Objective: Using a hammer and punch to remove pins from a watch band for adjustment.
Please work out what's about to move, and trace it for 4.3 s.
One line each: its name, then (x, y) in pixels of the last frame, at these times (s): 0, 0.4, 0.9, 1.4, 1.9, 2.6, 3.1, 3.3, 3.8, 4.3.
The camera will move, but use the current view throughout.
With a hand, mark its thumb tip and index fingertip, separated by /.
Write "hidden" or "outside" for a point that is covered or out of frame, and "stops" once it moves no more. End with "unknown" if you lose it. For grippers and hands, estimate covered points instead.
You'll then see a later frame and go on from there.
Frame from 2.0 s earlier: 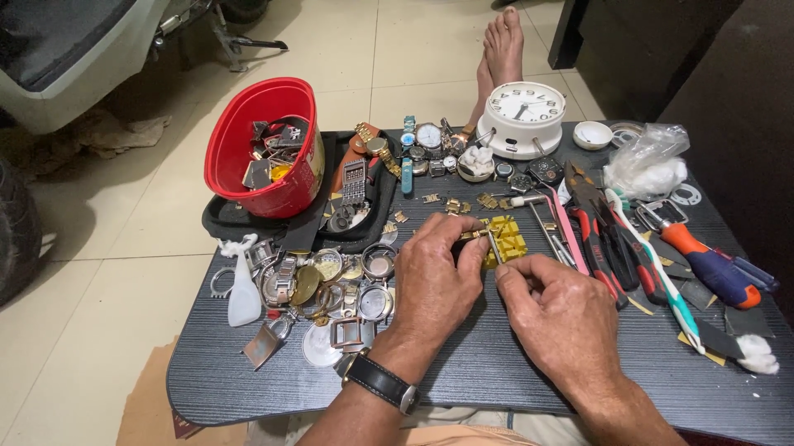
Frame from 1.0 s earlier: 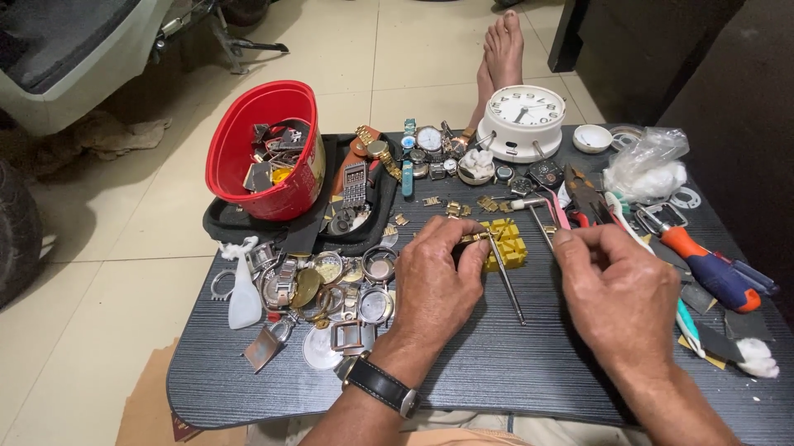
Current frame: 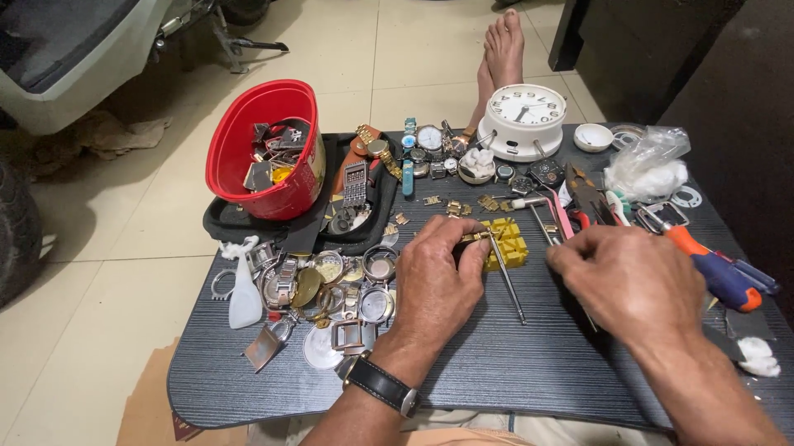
small watchmaker's hammer: (545, 233) (546, 246) (540, 215) (526, 258) (527, 244) (526, 264) (533, 263) (546, 261) (538, 257) (526, 249)
steel pin punch: (506, 279) (506, 279) (506, 279) (506, 279) (506, 279) (505, 278) (500, 249) (502, 248) (503, 241) (495, 239)
right hand: (559, 254)/(577, 261) (552, 241)/(564, 252) (555, 230)/(563, 238) (526, 277)/(529, 279) (526, 263)/(532, 274) (506, 271)/(523, 274) (510, 270)/(512, 257) (515, 260)/(512, 248) (505, 258)/(509, 260) (503, 255)/(502, 260)

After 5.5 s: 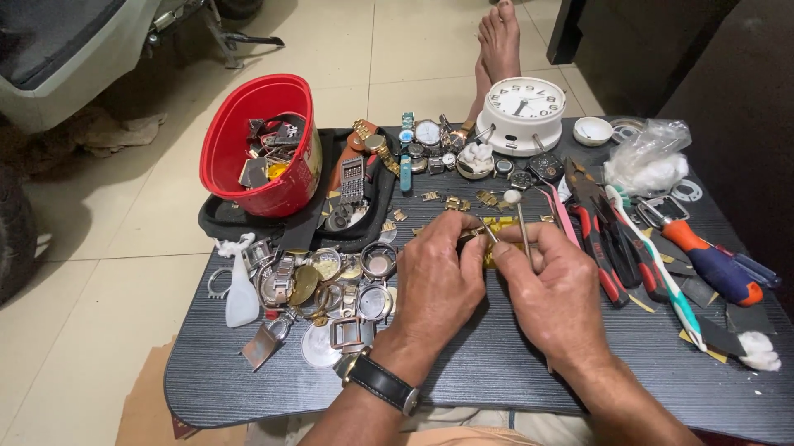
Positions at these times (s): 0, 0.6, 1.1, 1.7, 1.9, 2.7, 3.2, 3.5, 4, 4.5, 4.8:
small watchmaker's hammer: (526, 244) (521, 247) (539, 243) (562, 231) (564, 227) (560, 229) (562, 232) (558, 226) (570, 215) (535, 248) (528, 247)
steel pin punch: (493, 237) (486, 236) (509, 227) (537, 264) (537, 264) (537, 264) (537, 264) (537, 264) (537, 264) hidden hidden
right hand: (502, 252)/(499, 242) (498, 255)/(494, 253) (518, 247)/(520, 245) (561, 250)/(563, 245) (559, 240)/(566, 238) (560, 250)/(570, 239) (559, 257)/(573, 243) (552, 244)/(561, 262) (565, 237)/(561, 247) (514, 259)/(512, 249) (508, 260)/(504, 251)

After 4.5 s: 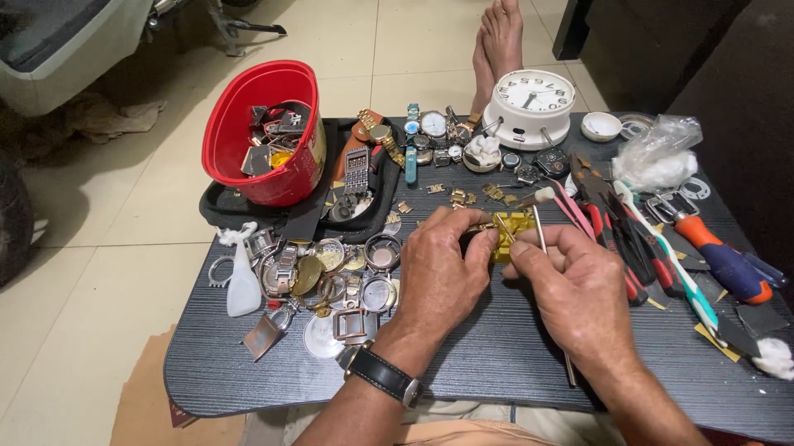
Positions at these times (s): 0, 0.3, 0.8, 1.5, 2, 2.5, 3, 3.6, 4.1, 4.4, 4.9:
small watchmaker's hammer: (542, 244) (535, 243) (531, 242) (520, 247) (519, 249) (524, 245) (535, 242) (543, 240) (544, 239) (558, 236) (567, 232)
steel pin punch: (506, 232) (501, 232) (499, 233) (499, 235) (500, 235) (505, 232) (513, 231) (520, 230) (521, 229) (538, 219) (542, 217)
right hand: (520, 255)/(518, 246) (514, 256)/(510, 247) (513, 255)/(509, 254) (510, 256)/(511, 259) (504, 253)/(515, 258) (516, 258)/(517, 250) (518, 260)/(515, 246) (526, 257)/(532, 232) (527, 256)/(533, 231) (539, 247)/(552, 220) (553, 240)/(566, 219)

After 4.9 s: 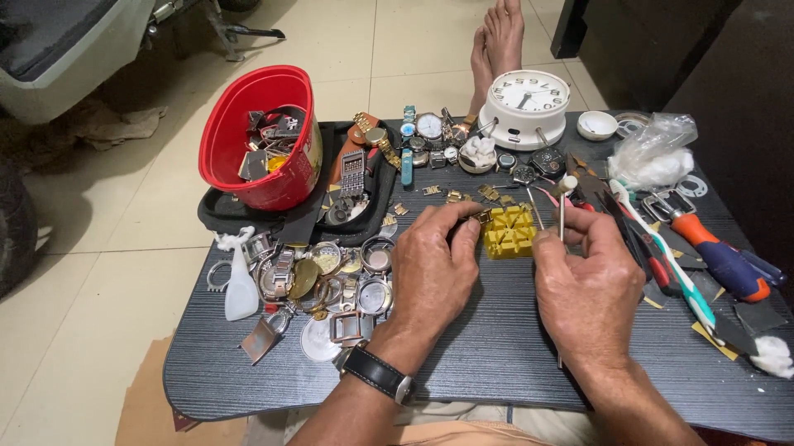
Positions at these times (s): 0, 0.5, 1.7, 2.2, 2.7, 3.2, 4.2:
small watchmaker's hammer: (562, 229) (548, 228) (544, 212) (544, 213) (553, 215) (556, 220) (541, 221)
steel pin punch: (537, 214) (512, 220) (512, 208) (510, 208) (517, 207) (518, 213) (509, 212)
right hand: (549, 237)/(562, 216) (540, 231)/(550, 211) (534, 221)/(535, 199) (535, 221)/(535, 200) (543, 219)/(551, 202) (541, 225)/(554, 208) (533, 223)/(528, 211)

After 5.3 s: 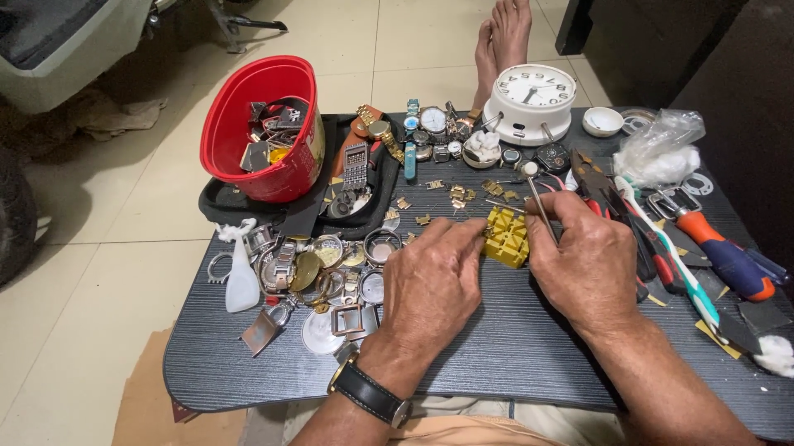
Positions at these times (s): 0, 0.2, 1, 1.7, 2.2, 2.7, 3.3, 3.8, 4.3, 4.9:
small watchmaker's hammer: (543, 217) (543, 216) (541, 216) (572, 215) (549, 237) (544, 239) (546, 236) (539, 237) (567, 231) (550, 237)
steel pin punch: (511, 208) (511, 207) (510, 209) (526, 199) hidden hidden hidden hidden hidden hidden
yellow watch band holder block: (506, 237) (505, 236) (505, 239) (513, 230) (516, 231) (520, 227) (520, 227) (520, 227) (519, 227) (513, 238)
left hand: (473, 241)/(483, 224) (472, 240)/(478, 230) (469, 241)/(477, 227) (475, 245)/(468, 202) (482, 243)/(471, 201) (481, 243)/(473, 203) (522, 264)/(529, 285) (519, 247)/(527, 262) (509, 251)/(517, 256) (496, 249)/(513, 263)
right hand: (535, 219)/(531, 208) (535, 220)/(530, 209) (535, 221)/(530, 211) (551, 214)/(555, 208) (535, 248)/(535, 235) (532, 256)/(528, 247) (534, 256)/(530, 245) (531, 259)/(524, 250) (542, 229)/(569, 209) (532, 242)/(545, 248)

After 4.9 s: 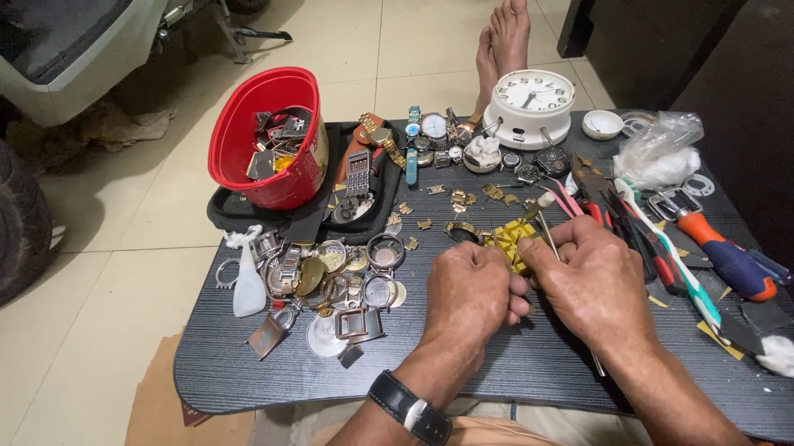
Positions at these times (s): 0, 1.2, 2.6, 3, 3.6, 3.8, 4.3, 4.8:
small watchmaker's hammer: (551, 242) (539, 221) (516, 235) (530, 231) (550, 230) (562, 228) (536, 247) (551, 236)
gold metal-band watch: (465, 233) (465, 233) (465, 233) (465, 233) (465, 233) (472, 237) (486, 244) (490, 242)
left hand: (496, 254)/(514, 267) (503, 252)/(516, 264) (499, 255)/(513, 263) (504, 255)/(514, 260) (520, 271)/(537, 276) (493, 246)/(502, 245) (480, 256)/(480, 248) (491, 252)/(495, 238)
right hand: (533, 246)/(546, 252) (551, 247)/(555, 258) (523, 252)/(536, 270) (540, 238)/(550, 264) (527, 255)/(524, 268) (546, 241)/(532, 265) (518, 261)/(519, 260) (519, 241)/(517, 229)

